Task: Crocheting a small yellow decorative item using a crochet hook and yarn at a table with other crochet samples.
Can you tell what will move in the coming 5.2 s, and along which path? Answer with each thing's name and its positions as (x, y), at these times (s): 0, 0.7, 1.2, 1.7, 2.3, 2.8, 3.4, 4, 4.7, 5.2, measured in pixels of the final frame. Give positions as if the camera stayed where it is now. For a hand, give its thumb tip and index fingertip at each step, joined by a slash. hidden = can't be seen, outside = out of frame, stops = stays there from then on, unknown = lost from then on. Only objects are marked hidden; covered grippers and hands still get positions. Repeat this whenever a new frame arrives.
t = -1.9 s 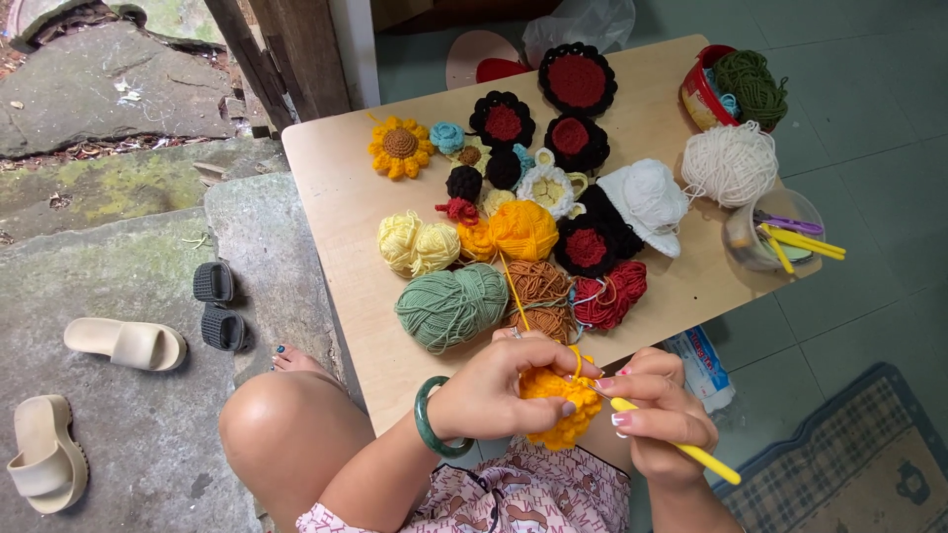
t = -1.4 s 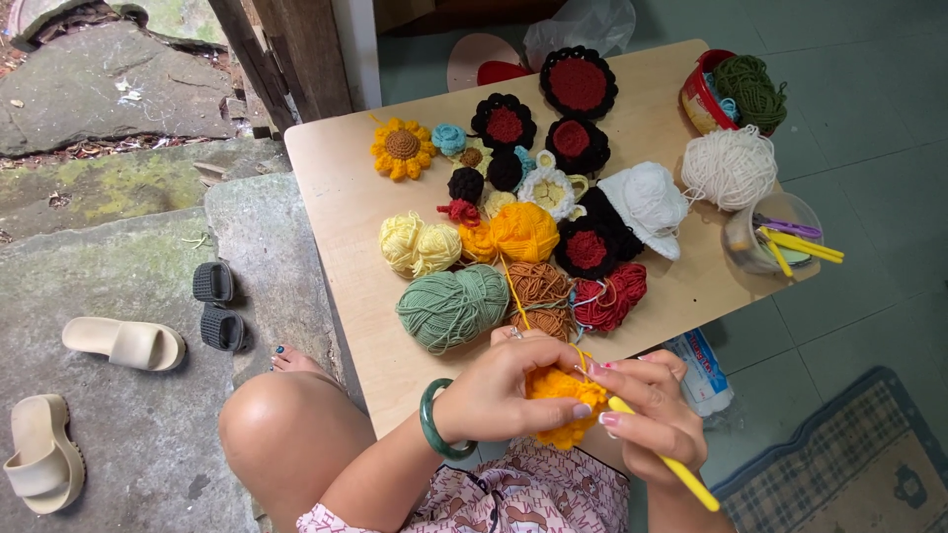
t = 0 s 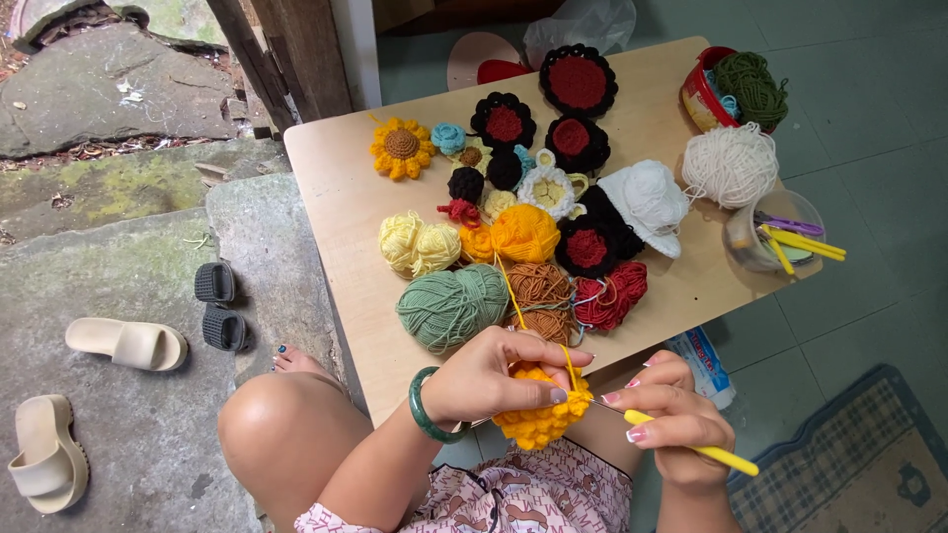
yellow-handled crochet hook: (681, 438) (626, 457) (675, 447) (655, 422) (681, 424) (688, 433) (617, 457) (688, 411) (628, 436) (665, 449)
yellow-orange crochet piece: (544, 409) (567, 420) (543, 411) (556, 393) (561, 413) (563, 390) (579, 400) (565, 380) (571, 375) (556, 409)
left hand: (562, 394)/(577, 377) (592, 409)/(610, 356) (560, 401)/(592, 363) (567, 388)/(595, 346) (570, 404)/(602, 348) (556, 407)/(599, 356) (581, 406)/(597, 352) (551, 384)/(592, 361) (579, 383)/(606, 343) (570, 402)/(590, 352)
right hand: (653, 430)/(637, 439) (594, 413)/(602, 429) (652, 446)/(629, 441) (615, 407)/(604, 408) (632, 425)/(641, 434) (652, 430)/(628, 433) (597, 412)/(589, 428) (643, 408)/(638, 419) (618, 407)/(592, 402) (628, 438)/(619, 441)

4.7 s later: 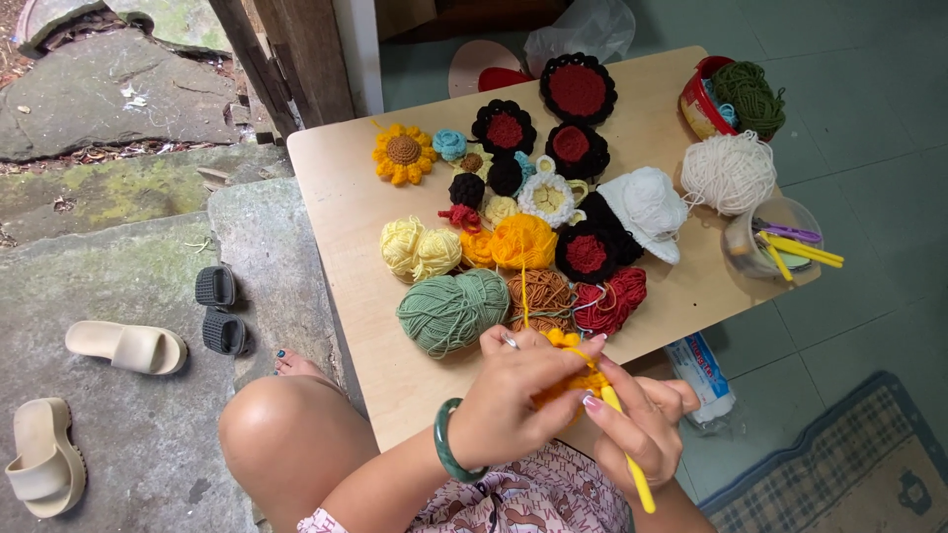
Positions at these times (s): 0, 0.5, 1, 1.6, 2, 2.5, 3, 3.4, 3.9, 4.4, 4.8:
yellow-handled crochet hook: (625, 440) (662, 452) (695, 428) (625, 469) (678, 458) (653, 425) (682, 423) (685, 428) (609, 436) (662, 443) (674, 407)
yellow-orange crochet piece: (569, 379) (553, 413) (555, 421) (568, 422) (549, 415) (562, 381) (559, 419) (552, 409) (564, 377) (545, 403) (552, 393)
left hand: (576, 387)/(603, 347) (567, 405)/(588, 355) (572, 404)/(592, 384) (585, 412)/(606, 366) (568, 404)/(591, 368) (574, 389)/(598, 353) (565, 411)/(599, 347) (550, 408)/(595, 362) (572, 382)/(579, 327) (540, 391)/(587, 357) (571, 402)/(593, 357)
right hand: (616, 411)/(590, 405) (626, 441)/(617, 445) (668, 433)/(658, 439) (587, 432)/(594, 442) (655, 445)/(633, 450) (611, 410)/(603, 408) (640, 421)/(639, 433) (646, 423)/(626, 434) (596, 411)/(578, 396) (630, 425)/(612, 436) (640, 407)/(634, 414)

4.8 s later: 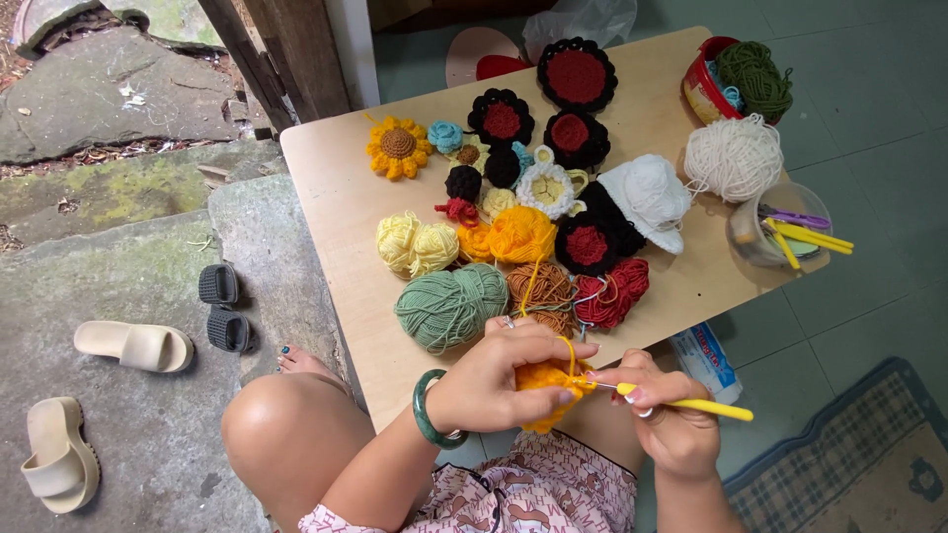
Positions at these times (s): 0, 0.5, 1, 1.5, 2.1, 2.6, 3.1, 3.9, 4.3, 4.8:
yellow-handled crochet hook: (675, 401) (643, 444) (661, 447) (691, 436) (620, 437) (666, 450) (672, 465) (649, 431) (684, 427) (678, 431)
yellow-orange crochet piece: (551, 389) (560, 399) (562, 415) (551, 409) (573, 368) (549, 405) (556, 417) (571, 371) (568, 407) (564, 384)
left hand: (570, 398)/(592, 352) (579, 406)/(599, 344) (579, 405)/(600, 350) (567, 394)/(588, 355) (582, 374)/(600, 333) (565, 390)/(586, 344) (569, 402)/(598, 356) (570, 383)/(604, 353) (572, 401)/(606, 347) (556, 396)/(602, 361)
right hand: (641, 402)/(635, 409) (609, 412)/(594, 420) (620, 442)/(619, 445) (658, 423)/(642, 437) (618, 406)/(590, 407) (644, 438)/(619, 438) (650, 454)/(625, 447) (611, 395)/(602, 405) (642, 423)/(646, 433) (634, 417)/(618, 424)

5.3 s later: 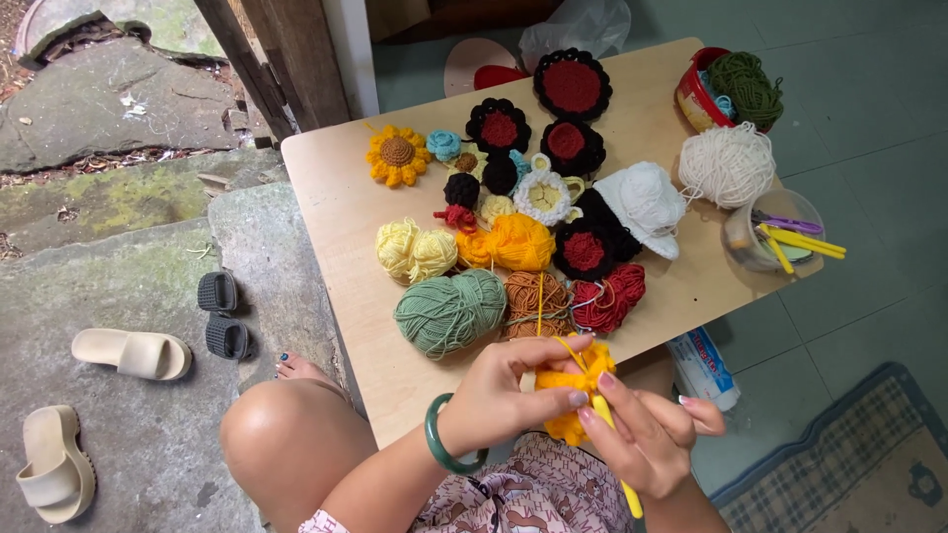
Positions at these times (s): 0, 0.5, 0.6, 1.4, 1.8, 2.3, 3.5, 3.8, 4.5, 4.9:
yellow-handled crochet hook: (615, 446) (674, 457) (683, 437) (659, 452) (615, 462) (673, 461) (670, 477) (625, 477) (695, 437) (650, 431)
yellow-orange crochet piece: (575, 392) (555, 412) (558, 402) (562, 407) (571, 414) (551, 418) (566, 463) (587, 417) (549, 431) (559, 382)
left hand: (581, 398)/(592, 344) (540, 399)/(588, 379) (542, 394)/(594, 377) (586, 409)/(599, 363) (580, 396)/(600, 367) (548, 400)/(587, 379) (583, 441)/(607, 385) (585, 442)/(608, 368) (558, 417)/(598, 373) (563, 391)/(597, 350)
right hand: (607, 400)/(585, 415) (642, 437)/(625, 452) (649, 431)/(632, 442) (617, 421)/(610, 433) (589, 412)/(586, 431) (655, 453)/(621, 451) (635, 477)/(632, 469) (619, 499)/(601, 482) (657, 442)/(663, 453) (612, 416)/(599, 420)

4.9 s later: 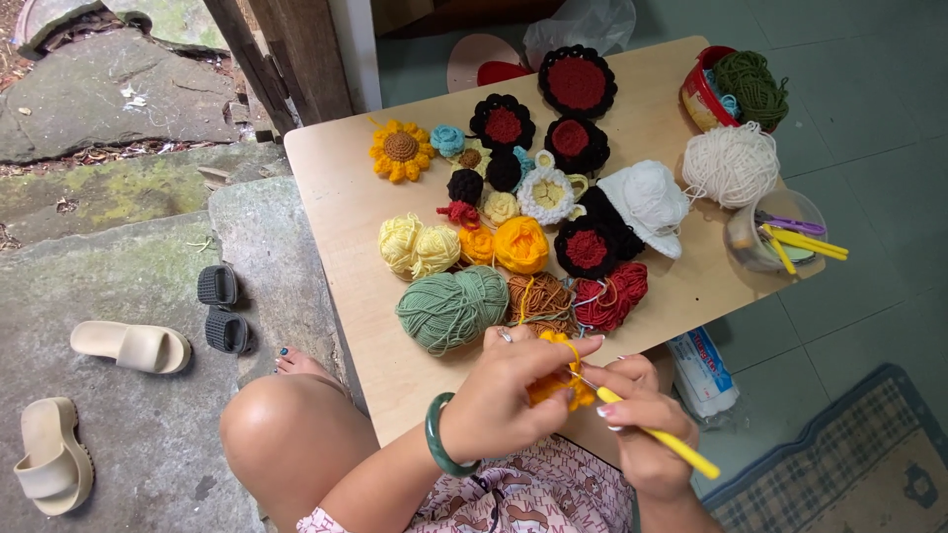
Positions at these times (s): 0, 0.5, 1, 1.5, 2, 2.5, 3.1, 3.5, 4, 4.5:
yellow-handled crochet hook: (652, 428) (684, 425) (686, 430) (615, 462) (693, 437) (647, 465) (638, 472) (677, 458) (666, 449) (625, 449)
yellow-orange crochet piece: (561, 379) (565, 422) (558, 407) (583, 404) (566, 394) (563, 426) (576, 424) (548, 419) (565, 441) (586, 387)
left hand: (565, 387)/(599, 347) (571, 411)/(604, 350) (558, 417)/(602, 377) (579, 415)/(606, 355) (554, 404)/(600, 369) (582, 431)/(583, 410) (580, 416)/(611, 369) (537, 401)/(588, 373) (562, 417)/(572, 407) (588, 398)/(609, 373)
right hand: (614, 413)/(601, 417) (653, 430)/(648, 440) (652, 424)/(634, 440) (594, 423)/(586, 437) (669, 429)/(644, 443) (594, 436)/(599, 440) (599, 446)/(601, 453) (659, 448)/(627, 451) (632, 449)/(617, 442) (610, 413)/(598, 419)

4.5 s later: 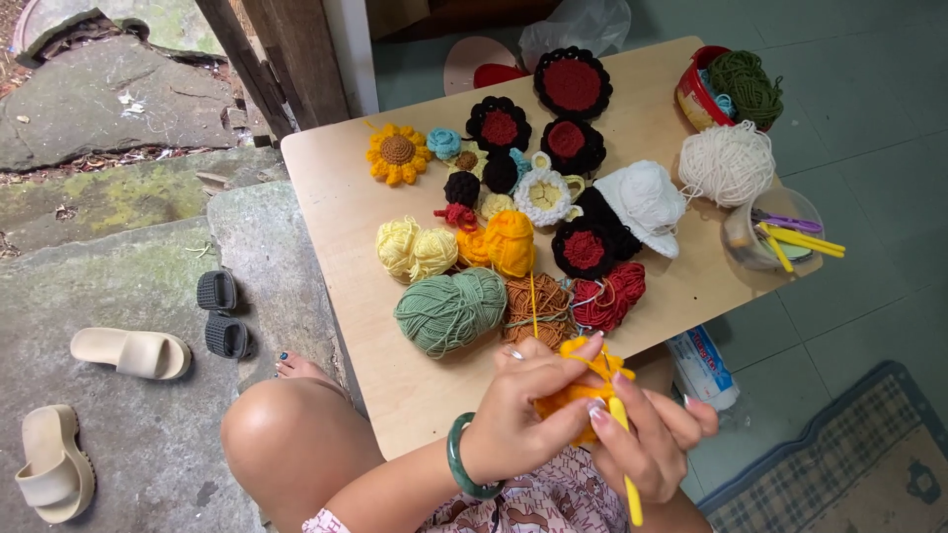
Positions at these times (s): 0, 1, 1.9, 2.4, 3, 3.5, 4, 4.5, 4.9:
yellow-handled crochet hook: (625, 450) (689, 425) (686, 426) (660, 449) (636, 475) (682, 444) (673, 456) (662, 476) (686, 466)
yellow-orange crochet piece: (585, 388) (567, 411) (558, 423) (556, 388) (563, 413) (566, 416) (569, 407) (572, 432) (551, 417)
left hand: (587, 399)/(609, 374) (555, 407)/(602, 362) (550, 419)/(605, 390) (558, 392)/(596, 363) (554, 407)/(598, 371) (587, 411)/(584, 398) (596, 416)/(608, 361) (585, 426)/(612, 368) (549, 407)/(594, 384)
right hand: (610, 413)/(598, 420) (659, 432)/(656, 436) (657, 435)/(646, 444) (623, 422)/(598, 428) (611, 438)/(591, 440) (649, 430)/(639, 443) (634, 428)/(628, 443) (633, 466)/(620, 458) (663, 455)/(636, 457)

